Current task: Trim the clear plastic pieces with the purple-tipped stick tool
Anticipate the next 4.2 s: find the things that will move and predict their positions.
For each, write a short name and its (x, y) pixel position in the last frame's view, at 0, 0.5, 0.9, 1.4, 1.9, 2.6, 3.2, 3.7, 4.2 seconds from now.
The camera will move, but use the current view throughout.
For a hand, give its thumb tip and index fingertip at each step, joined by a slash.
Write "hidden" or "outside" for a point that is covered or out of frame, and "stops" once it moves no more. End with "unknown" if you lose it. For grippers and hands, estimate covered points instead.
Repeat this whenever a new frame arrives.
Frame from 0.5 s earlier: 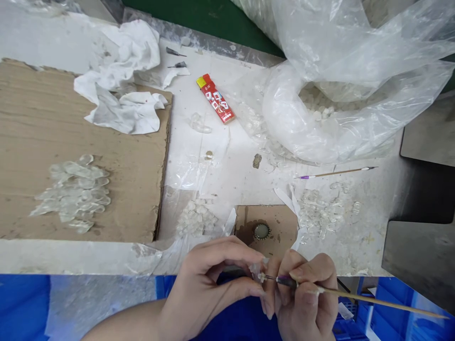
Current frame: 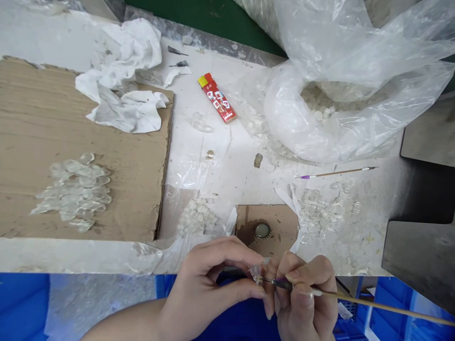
purple-tipped wooden stick tool: (348, 298) (348, 294) (350, 284) (303, 289) (313, 291) (304, 299) stops
clear plastic piece: (257, 273) (255, 271) (259, 268) (262, 280) (263, 285) (262, 294) (262, 293) (263, 295) (263, 300)
left hand: (271, 288)/(270, 269) (265, 281)/(266, 265) (266, 282)/(276, 260) (267, 287)/(273, 273) (270, 298)/(275, 282) (270, 314)/(282, 292) (274, 316)/(281, 285) (277, 316)/(288, 286) (267, 316)/(284, 294)
right hand: (305, 282)/(284, 291) (300, 276)/(283, 286) (321, 264)/(310, 258) (271, 277)/(260, 278) (282, 297)/(262, 296) (267, 313)/(259, 311) (266, 311)/(257, 314) (260, 308)/(262, 316) (265, 308)/(268, 316)

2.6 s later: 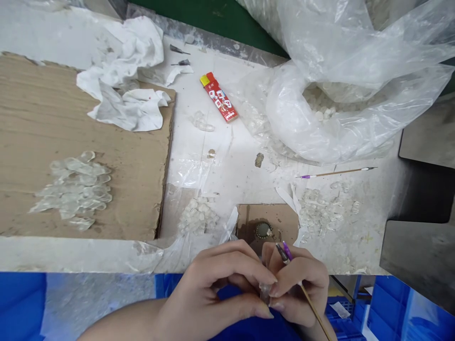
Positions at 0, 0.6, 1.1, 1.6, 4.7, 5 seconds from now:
purple-tipped wooden stick tool: (306, 296) (305, 293) (305, 294) (304, 296) outside (343, 322)
clear plastic piece: (265, 292) (265, 291) (266, 292) (266, 297) (306, 308) (306, 304)
right hand: (270, 310)/(262, 308) (269, 308)/(260, 311) (263, 305)/(265, 313) (268, 305)/(271, 313) (302, 318)/(296, 317) (300, 304)/(299, 313)

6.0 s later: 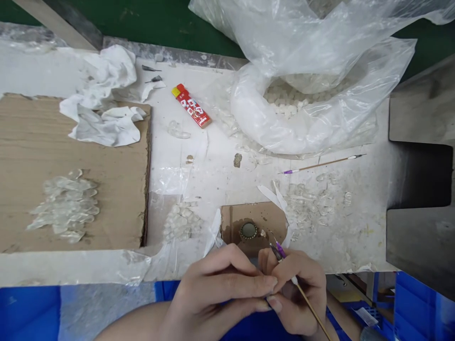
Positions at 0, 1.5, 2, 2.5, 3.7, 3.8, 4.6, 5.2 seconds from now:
purple-tipped wooden stick tool: (304, 296) (294, 280) (295, 273) (275, 275) (360, 282) (346, 292) (278, 281) (294, 283)
left hand: (261, 301)/(279, 288) (192, 175)/(206, 175) (222, 219)/(236, 229) (217, 214)/(232, 219) (245, 163)/(251, 164) (253, 166)/(263, 170) (206, 216)/(240, 216) (229, 252)/(242, 247)
right hand: (269, 300)/(267, 305) (272, 242)/(269, 244) (271, 241)/(270, 242) (260, 236)/(253, 249) (347, 235)/(332, 222) (338, 248)/(325, 230) (262, 240)/(258, 258) (277, 249)/(268, 245)

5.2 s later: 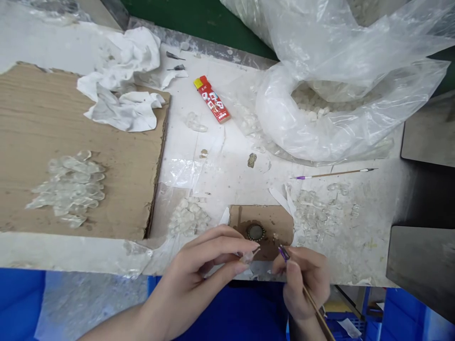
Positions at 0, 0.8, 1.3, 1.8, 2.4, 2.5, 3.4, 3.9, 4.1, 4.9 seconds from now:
purple-tipped wooden stick tool: (308, 295) (329, 277) (330, 276) (317, 284) (304, 293) (304, 290) (300, 292) (300, 294) (299, 293) (299, 297)
clear plastic piece: (248, 256) (263, 287) (263, 285) (264, 285) (264, 279) (264, 284) (267, 290) (269, 294) (268, 294) hidden
left hand: (241, 256)/(261, 253) (281, 310)/(275, 281) (284, 307)/(274, 281) (290, 308)/(273, 284) (286, 305)/(286, 270) (288, 304)/(287, 269) (277, 306)/(289, 277) (280, 309)/(292, 281) (279, 310)/(291, 282) (256, 306)/(292, 286)
right hand: (290, 257)/(281, 252) (324, 272)/(293, 298) (319, 271)/(290, 296) unknown

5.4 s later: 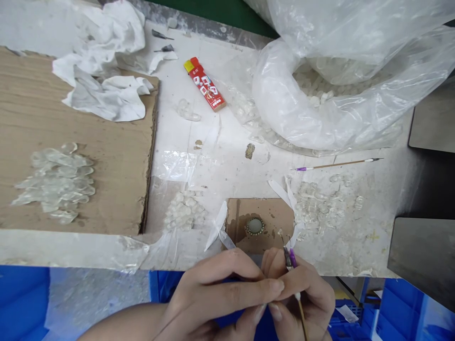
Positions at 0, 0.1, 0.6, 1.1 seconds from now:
right hand: (265, 308)/(262, 311) (268, 307)/(264, 311) (273, 312)/(265, 310) (281, 313)/(271, 313)

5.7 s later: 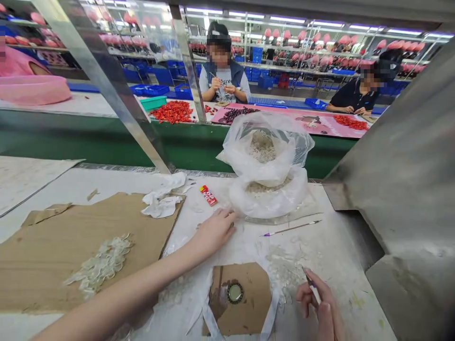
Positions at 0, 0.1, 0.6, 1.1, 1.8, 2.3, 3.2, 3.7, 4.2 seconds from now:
purple-tipped wooden stick tool: (318, 298) (308, 304) (262, 318) (244, 321) (248, 323) (247, 334) (251, 321) (252, 317) (248, 314)
clear plastic piece: hidden hidden hidden hidden (209, 335) outside (209, 332) (208, 340) (203, 340)
left hand: (238, 227)/(240, 219) (241, 226)/(241, 218) (176, 273)/(200, 265) unknown
right hand: (315, 295)/(298, 276) (312, 300)/(293, 279) (249, 295)/(247, 302) (235, 299)/(230, 303) (235, 311)/(233, 315) (237, 314)/(230, 320) (242, 313)/(231, 338) (246, 312)/(231, 333) (233, 315)/outside

